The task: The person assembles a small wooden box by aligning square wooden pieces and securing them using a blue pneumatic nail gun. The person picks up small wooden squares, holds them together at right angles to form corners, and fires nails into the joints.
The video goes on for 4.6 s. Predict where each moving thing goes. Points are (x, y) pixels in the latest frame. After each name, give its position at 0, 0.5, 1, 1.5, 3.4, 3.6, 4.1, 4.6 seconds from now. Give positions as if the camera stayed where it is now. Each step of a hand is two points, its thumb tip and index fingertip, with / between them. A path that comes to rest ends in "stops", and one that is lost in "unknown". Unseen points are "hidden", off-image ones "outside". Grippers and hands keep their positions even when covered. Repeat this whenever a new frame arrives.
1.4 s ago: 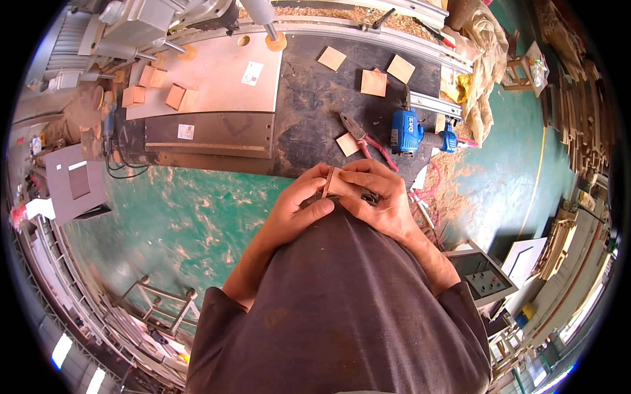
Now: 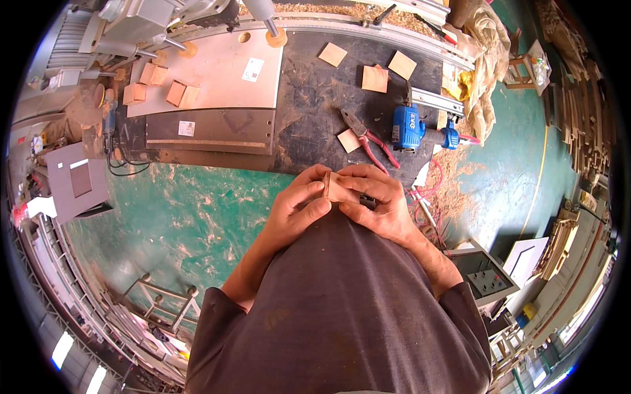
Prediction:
small light wooden square: (326, 186) (308, 183) (300, 170) (312, 173) (312, 180) (313, 181) (310, 180) (309, 173)
small reddish wooden square: (343, 189) (353, 181) (355, 171) (350, 172) (365, 163) (366, 164) (368, 158) (374, 149)
left hand: (329, 201)/(332, 187) (327, 190)/(314, 174) (277, 154)/(304, 147) (295, 167)/(314, 154) (298, 166)/(324, 162) (298, 167)/(325, 163) (297, 167)/(321, 162) (293, 160)/(317, 154)
right hand: (344, 207)/(342, 181) (355, 198)/(351, 173) (360, 184)/(357, 164) (353, 188)/(352, 165) (391, 153)/(351, 153) (391, 155)/(352, 153) (392, 151)/(356, 146) (398, 143)/(364, 133)

